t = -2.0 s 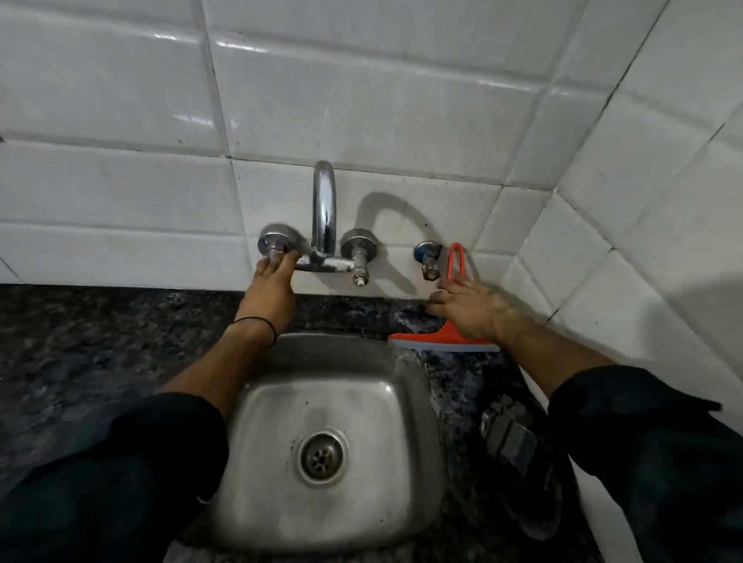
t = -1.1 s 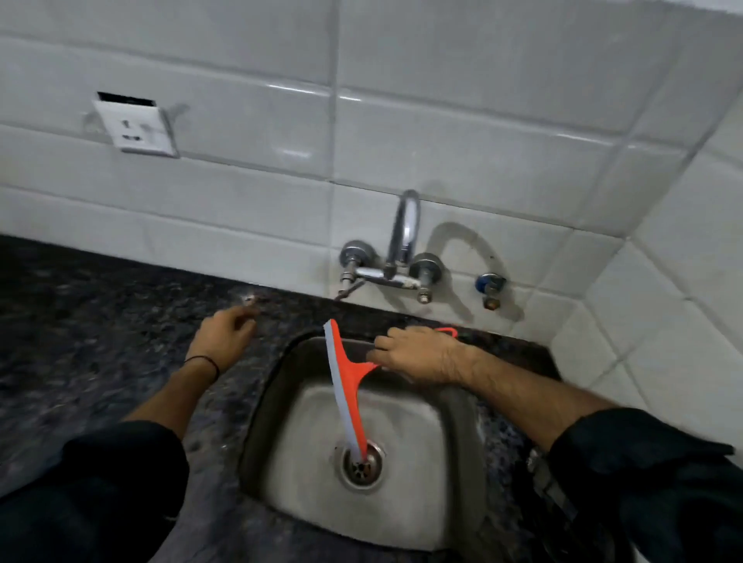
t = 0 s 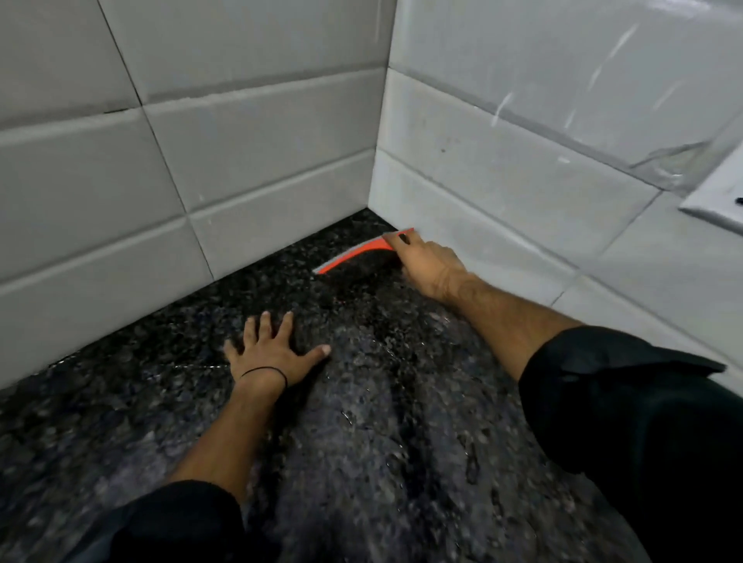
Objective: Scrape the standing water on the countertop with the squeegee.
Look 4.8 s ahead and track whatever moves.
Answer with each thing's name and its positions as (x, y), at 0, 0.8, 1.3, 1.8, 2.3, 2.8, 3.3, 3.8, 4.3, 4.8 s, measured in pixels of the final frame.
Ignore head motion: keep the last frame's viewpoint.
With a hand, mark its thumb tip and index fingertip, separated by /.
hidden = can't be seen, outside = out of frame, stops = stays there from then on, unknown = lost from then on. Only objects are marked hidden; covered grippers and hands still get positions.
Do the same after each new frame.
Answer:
orange squeegee with gray blade: (378, 243) (347, 248) (513, 370) (335, 282) (256, 273) (417, 387) (287, 350) (100, 342) (262, 423) (81, 430)
left hand: (331, 345)/(289, 311) (326, 348)/(290, 306) (322, 362)/(296, 330) (234, 465)/(182, 409) (233, 465)/(189, 401) (234, 474)/(187, 408) (158, 527)/(122, 463) (140, 558)/(69, 489) outside/(64, 502) outside
right hand: (411, 267)/(389, 232) (370, 255)/(362, 247) (546, 388)/(521, 371) (354, 324)/(342, 302) (278, 287)/(274, 272) (461, 409)/(447, 386) (309, 368)/(283, 350) (122, 347)/(125, 339) (287, 430)/(293, 401) (130, 461)/(118, 448)

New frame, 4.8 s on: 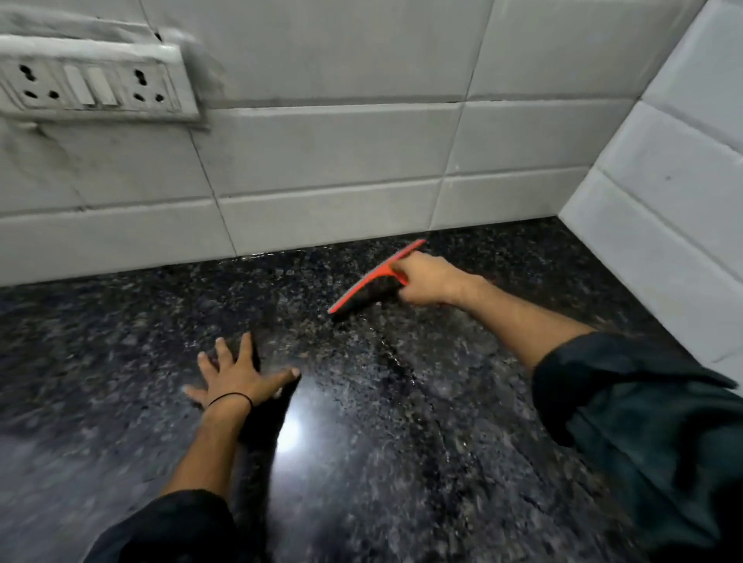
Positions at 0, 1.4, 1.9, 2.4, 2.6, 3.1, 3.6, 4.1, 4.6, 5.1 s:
orange squeegee with gray blade: (388, 269) (468, 351) (264, 317) (436, 415) (550, 464) (545, 356) (478, 302) (633, 440) (670, 371) (584, 293)
left hand: (300, 369)/(249, 334) (302, 392)/(260, 359) (291, 459)/(213, 432) (355, 434)/(319, 399) (428, 445)/(397, 402) (480, 436)/(440, 364) (478, 432)/(439, 368) (521, 413)/(499, 371) (557, 433)/(538, 369) (551, 430)/(536, 366)
right hand: (407, 295)/(394, 290) (504, 360)/(468, 348) (290, 323)/(271, 317) (480, 416)/(446, 409) (601, 474)/(569, 455) (601, 369)/(552, 351) (505, 310)/(493, 295) (705, 470)/(643, 437) (730, 397)/(673, 368) (617, 304)/(592, 295)

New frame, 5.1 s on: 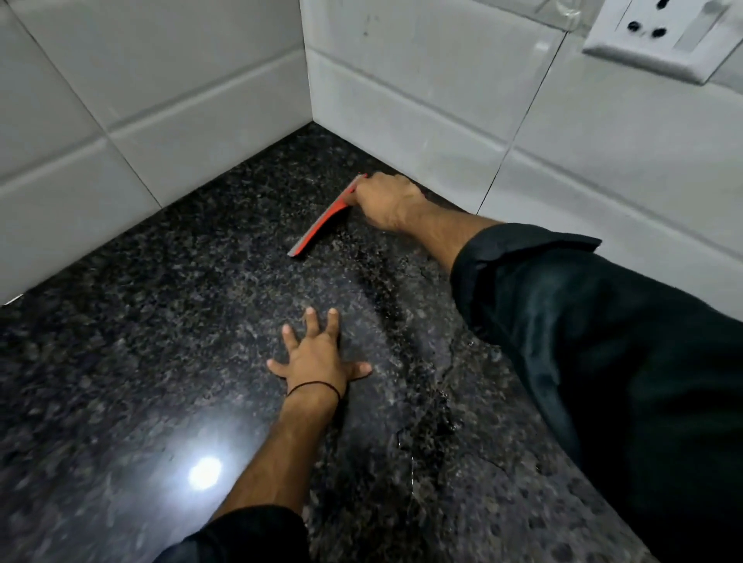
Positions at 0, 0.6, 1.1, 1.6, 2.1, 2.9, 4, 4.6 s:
orange squeegee with gray blade: (339, 204) (551, 312) (658, 369) (350, 488) (578, 503) (502, 324) outside outside
left hand: (366, 363)/(332, 306) (370, 362)/(337, 318) (373, 441)/(347, 400) (304, 525)/(270, 476) (371, 516)/(340, 462) (513, 518)/(453, 429) outside/(560, 473) outside/(561, 464)
right hand: (370, 201)/(350, 201) (587, 333)/(576, 313) (712, 400)/(673, 371) (413, 460)/(350, 464) (650, 518)/(602, 484) (552, 337)/(509, 313) outside outside

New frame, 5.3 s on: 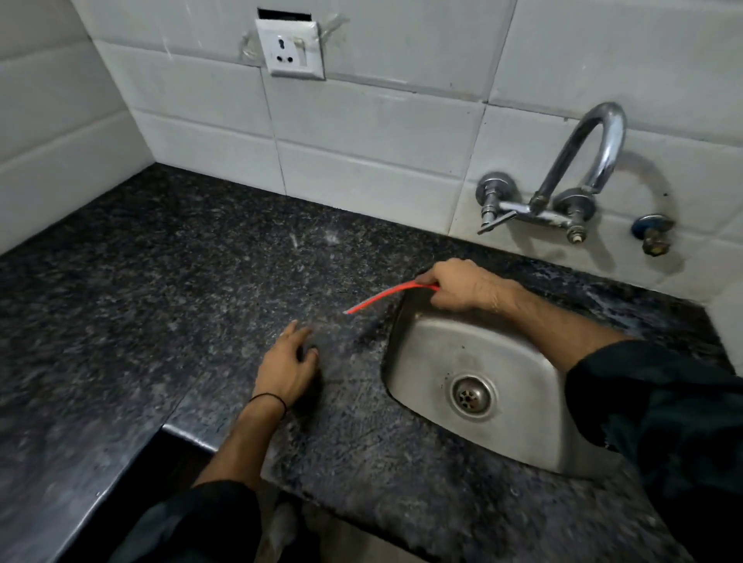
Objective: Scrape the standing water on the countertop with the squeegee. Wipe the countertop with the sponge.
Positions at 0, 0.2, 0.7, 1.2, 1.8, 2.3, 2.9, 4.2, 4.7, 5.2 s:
orange squeegee with gray blade: (411, 284) (341, 276) (353, 302) (438, 333) (249, 402) (420, 398) (531, 362) (633, 317) (629, 319) (627, 313)
left hand: (314, 352)/(309, 328) (268, 397)/(241, 374) (276, 419)/(230, 390) (273, 421)/(230, 392) (172, 439)/(166, 406) (222, 444)/(217, 394) (363, 422)/(377, 404) (583, 265)/(596, 218) (577, 269)/(591, 218) (587, 272)/(596, 221)
right hand: (437, 300)/(415, 293) (369, 293)/(352, 285) (383, 306)/(365, 300) (469, 342)/(432, 343) (232, 402)/(248, 396) (412, 400)/(445, 401) (551, 381)/(563, 400) (717, 255)/(671, 288) (701, 255)/(673, 286) (735, 344)/(736, 340)

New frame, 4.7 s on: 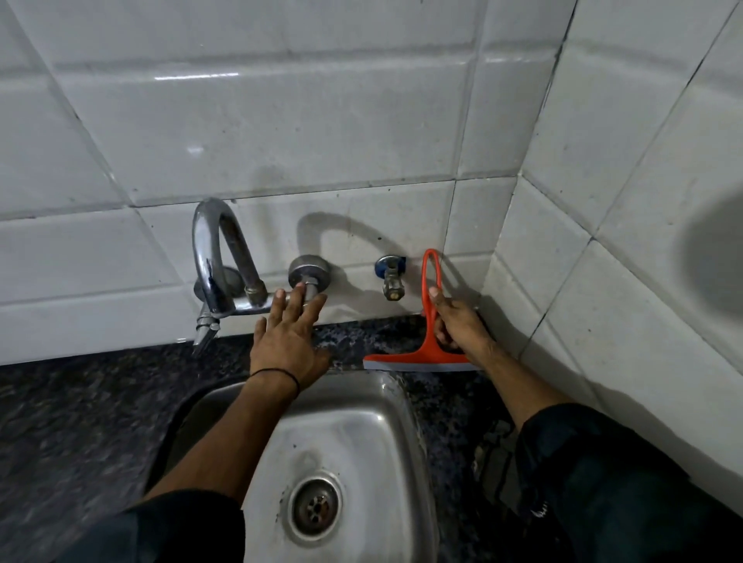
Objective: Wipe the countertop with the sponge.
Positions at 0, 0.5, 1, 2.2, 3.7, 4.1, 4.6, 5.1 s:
dark gray sponge: (498, 467) (498, 467) (511, 486) outside outside outside outside outside
left hand: (327, 348)/(319, 287) (333, 351)/(321, 292) (469, 515)/(459, 462) outside outside outside outside outside
right hand: (432, 287)/(428, 321) (481, 375)/(485, 365) (492, 514)/(498, 457) outside outside outside outside outside

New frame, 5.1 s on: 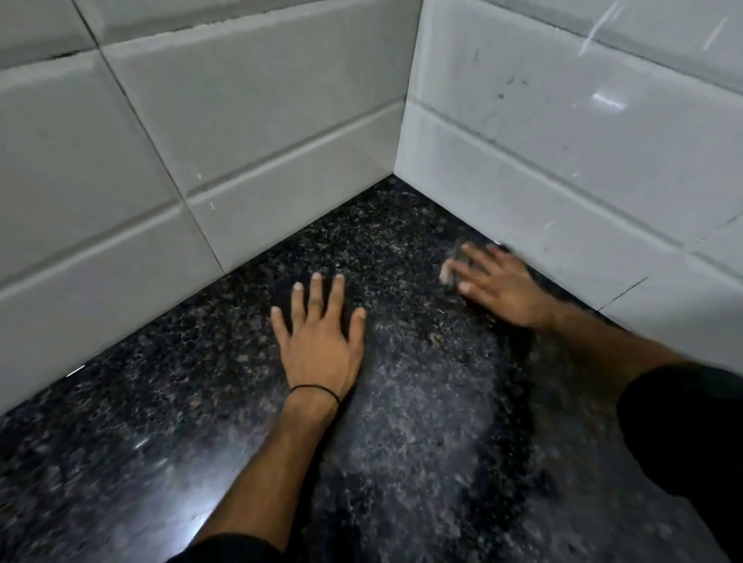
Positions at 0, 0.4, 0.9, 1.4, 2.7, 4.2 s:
dark gray sponge: (464, 272) (447, 358) (396, 383) (321, 341) (262, 268) (51, 521)
left hand: (358, 310)/(337, 275) (372, 321)/(348, 290) (348, 306)/(321, 271) (270, 387)/(251, 351) (300, 285)/(283, 254) (116, 526)/(90, 483)
right hand: (463, 281)/(450, 255) (458, 386)/(432, 354) (397, 407)/(383, 367) (316, 348)/(309, 311) (402, 352)/(419, 320) (351, 478)/(348, 425)

